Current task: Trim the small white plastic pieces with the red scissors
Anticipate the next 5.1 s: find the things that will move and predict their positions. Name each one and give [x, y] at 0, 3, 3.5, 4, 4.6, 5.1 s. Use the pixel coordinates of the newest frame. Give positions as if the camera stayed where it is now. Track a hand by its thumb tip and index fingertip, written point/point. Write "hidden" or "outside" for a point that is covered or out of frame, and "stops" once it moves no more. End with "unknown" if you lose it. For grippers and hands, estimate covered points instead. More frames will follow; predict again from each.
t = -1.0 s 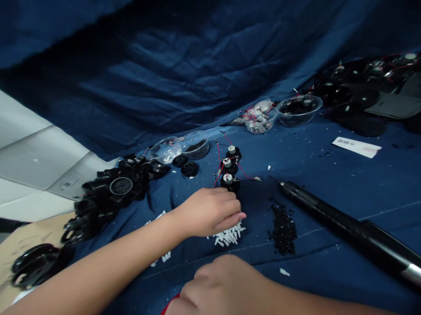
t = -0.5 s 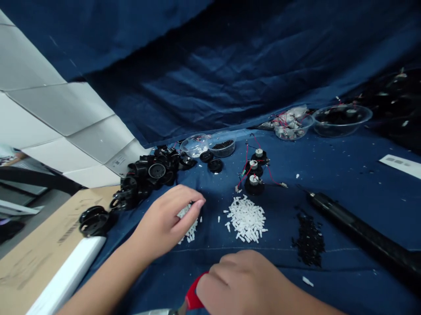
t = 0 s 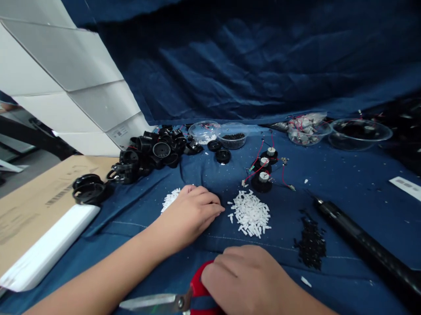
red-handled scissors: [186, 301] hidden hidden [266, 209] [262, 205] [261, 206]
left hand: [219, 212]/[226, 213] [212, 218]/[213, 216] [201, 212]/[211, 217] [208, 222]/[209, 225] [209, 221]/[218, 223] [211, 231]/[220, 231]

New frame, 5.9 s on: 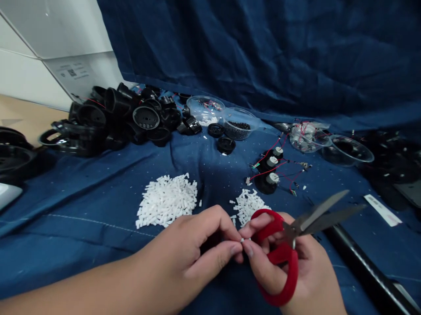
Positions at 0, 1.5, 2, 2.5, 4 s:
red-handled scissors: [291, 233] hidden hidden [239, 246] [239, 246]
small white plastic piece: [242, 240] [224, 211] [224, 212] [226, 212] [227, 217]
left hand: [234, 244]/[239, 253] [214, 215]/[221, 215] [214, 214]/[222, 216] [215, 215]/[222, 218] [218, 218]/[227, 220]

